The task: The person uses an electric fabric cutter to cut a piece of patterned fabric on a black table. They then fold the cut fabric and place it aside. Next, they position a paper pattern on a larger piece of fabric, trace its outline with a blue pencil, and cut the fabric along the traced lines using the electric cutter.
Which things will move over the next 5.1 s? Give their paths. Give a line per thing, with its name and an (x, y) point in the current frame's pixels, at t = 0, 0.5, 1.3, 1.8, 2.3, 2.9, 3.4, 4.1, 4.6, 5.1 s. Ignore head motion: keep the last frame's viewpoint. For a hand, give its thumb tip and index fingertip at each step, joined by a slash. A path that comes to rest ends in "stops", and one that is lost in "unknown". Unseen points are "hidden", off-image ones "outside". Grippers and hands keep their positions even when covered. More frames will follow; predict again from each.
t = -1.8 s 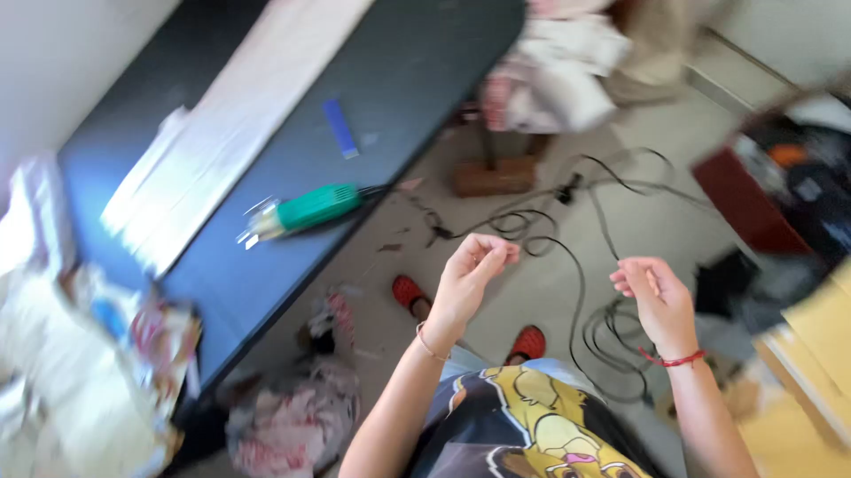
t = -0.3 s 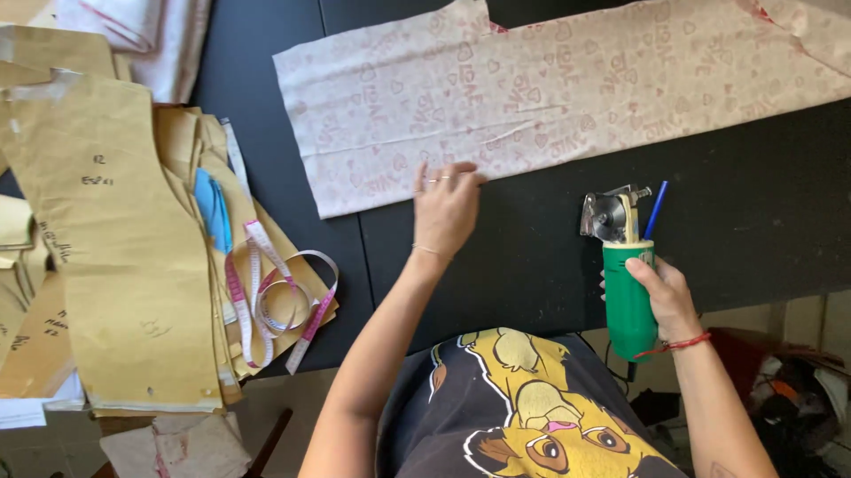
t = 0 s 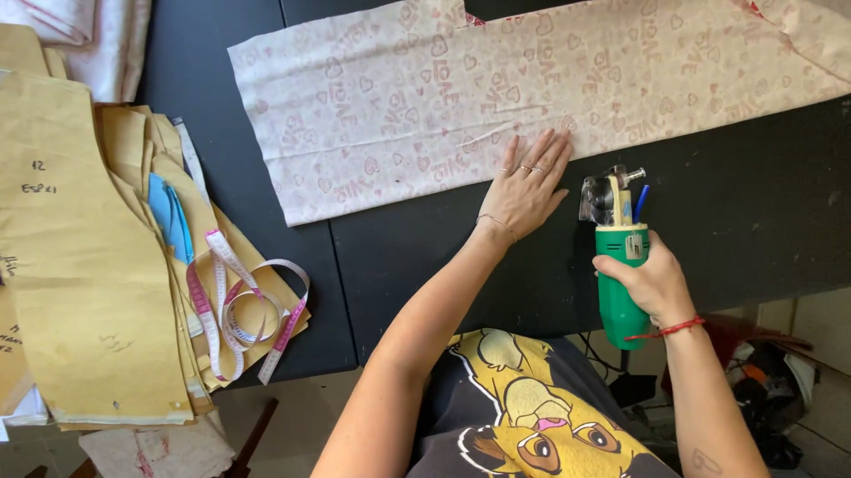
green electric fabric cutter: (621, 263) (626, 226) (618, 188) (620, 154) (642, 139) (627, 72) (669, 17) (614, 15) (570, 21) (527, 32)
pink heart-print fabric panel: (419, 109) (413, 101) (413, 101) (413, 101) (413, 101) (413, 101) (415, 96) (404, 101) (400, 102) (397, 104)
left hand: (568, 189)/(572, 147) (561, 178)/(573, 142) (560, 174)/(572, 150) (558, 173)/(569, 151) (559, 173)/(570, 152) (568, 165)/(560, 151) (501, 115)/(508, 103) (493, 116)/(502, 110) stops
right hand: (588, 263)/(622, 243) (610, 240)/(631, 218) (599, 194)/(623, 181) (603, 151)/(622, 154) (624, 154)/(626, 132) (606, 88)/(621, 76) (674, 58)/(659, 10) (637, 49)/(612, 13) (584, 64)/(571, 22) (536, 68)/(537, 29)

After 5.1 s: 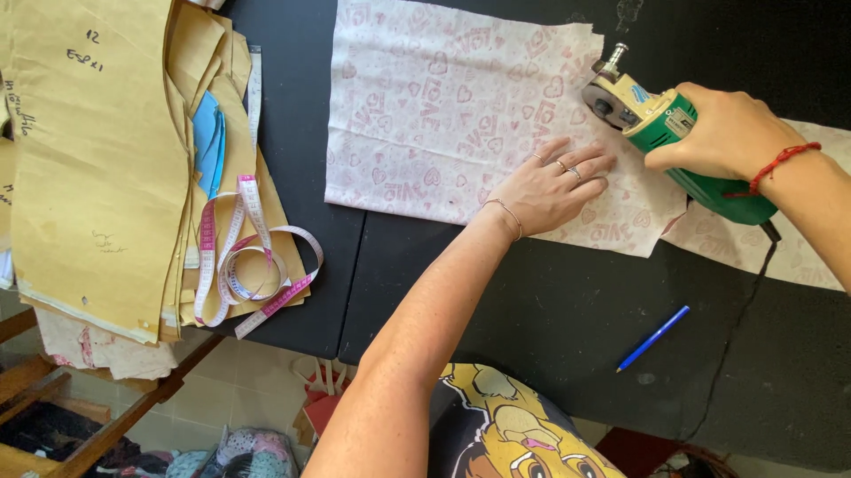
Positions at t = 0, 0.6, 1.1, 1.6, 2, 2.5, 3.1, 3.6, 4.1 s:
green electric fabric cutter: (672, 133) (688, 92) (649, 75) (597, 62) (609, 61) (596, 60) (585, 58) (578, 56) (586, 61)
pink heart-print fabric panel: (499, 139) (498, 127) (495, 133) (486, 136) (482, 132) (483, 135) (483, 139) (480, 139) (489, 142)
left hand: (592, 188)/(596, 187) (531, 174)/(555, 150) (499, 175)/(522, 138) (498, 175)/(519, 138) (497, 174)/(513, 130) (496, 176)/(514, 128) (494, 174)/(511, 127) (494, 175)/(512, 128) (479, 124)/(453, 72)
right hand: (652, 162)/(668, 120) (680, 131)/(674, 68) (642, 112)/(636, 68) (596, 101)/(588, 51) (605, 101)/(598, 44) (593, 102)/(590, 55) (582, 100)/(581, 53) (575, 100)/(575, 53) (581, 103)/(580, 49)

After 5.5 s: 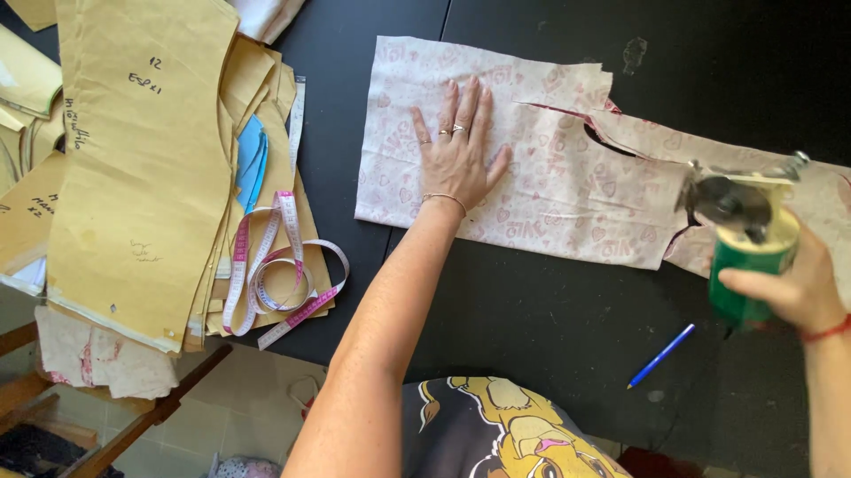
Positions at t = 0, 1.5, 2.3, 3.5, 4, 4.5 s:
green electric fabric cutter: (749, 246) (513, 383) (452, 322) (488, 214) (493, 180) (510, 137)
pink heart-print fabric panel: (525, 166) (584, 231) (546, 222) stops
left hand: (509, 146)/(486, 88) (428, 263)/(445, 252) (427, 249)/(423, 253) (422, 254)/(420, 254) (422, 254)/(414, 259) (409, 247)/(409, 249)
right hand: (726, 279)/(741, 222) (492, 382)/(518, 370) (419, 308)/(469, 310) (458, 201)/(497, 201) (467, 168)/(487, 182) (485, 125)/(506, 138)

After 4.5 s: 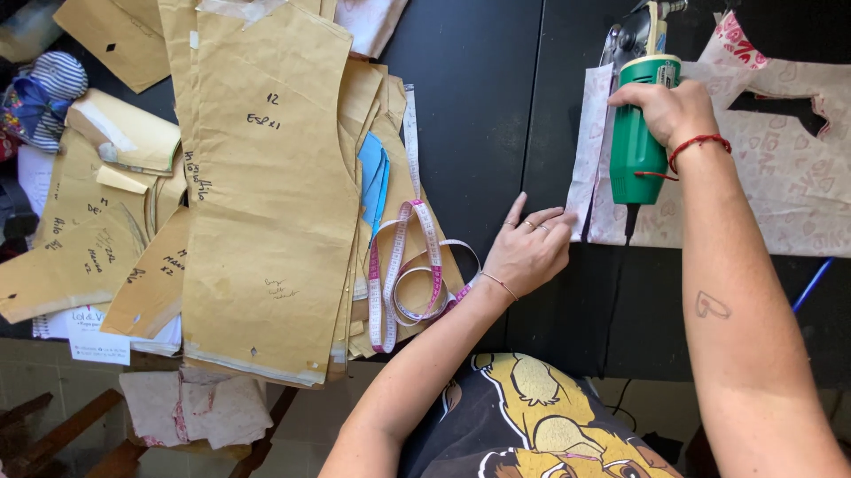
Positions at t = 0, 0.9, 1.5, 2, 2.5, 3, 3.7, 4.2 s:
green electric fabric cutter: (642, 106) outside outside outside outside outside (824, 52) outside
pink heart-print fabric panel: (745, 179) (707, 178) (707, 187) (711, 187) (718, 189) (725, 191) (697, 177) (697, 177)
narrow heart-print fabric scraps: (588, 153) (583, 150) (583, 150) (583, 150) (583, 150) (583, 150) (564, 138) (605, 122)
left hand: (567, 234)/(566, 236) (709, 278)/(718, 256) (706, 166)/(724, 150) (708, 162)/(726, 151) (705, 162)/(728, 147) (711, 161)/(729, 146) (541, 186)/(555, 174) (738, 94)/(744, 84)
right hand: (614, 100)/(634, 108) outside (828, 131)/(802, 83) (813, 130)/(762, 78) (770, 125)/(730, 70) (733, 124)/(701, 74) (684, 129)/(673, 79) (833, 230)/(845, 210)

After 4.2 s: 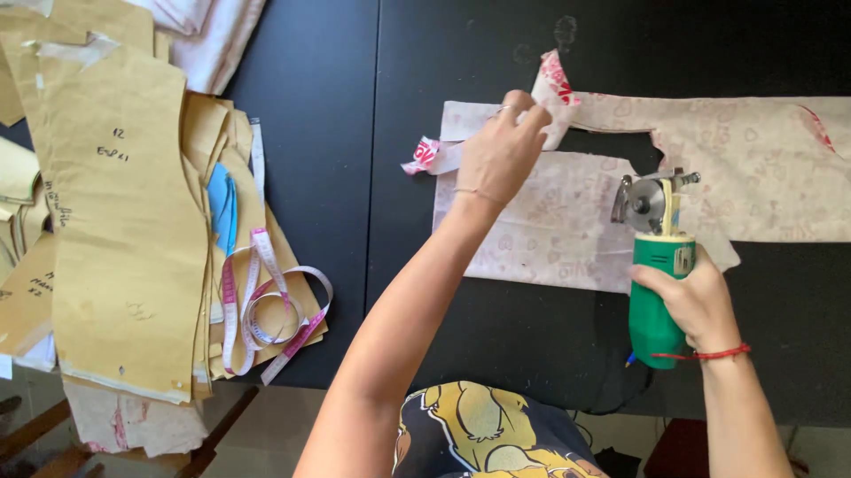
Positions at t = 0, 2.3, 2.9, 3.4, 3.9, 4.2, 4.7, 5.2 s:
green electric fabric cutter: (660, 270) hidden hidden hidden outside stops
pink heart-print fabric panel: (565, 223) (565, 223) (565, 223) (565, 223) (565, 223) (573, 220) (508, 237) (517, 228)
narrow heart-print fabric scraps: (445, 155) outside (135, 378) hidden hidden hidden hidden hidden
left hand: (541, 135)/(538, 127) outside (86, 376)/(124, 368) outside (169, 355)/(173, 353) (432, 275)/(422, 233) (381, 276)/(364, 245) (363, 202)/(355, 192)
right hand: (636, 270)/(655, 249) (392, 272)/(417, 315) (5, 461)/outside (74, 434)/(52, 420) (257, 426)/(248, 412) (459, 428)/(457, 415) (557, 387)/(555, 376) (602, 293)/(611, 274)

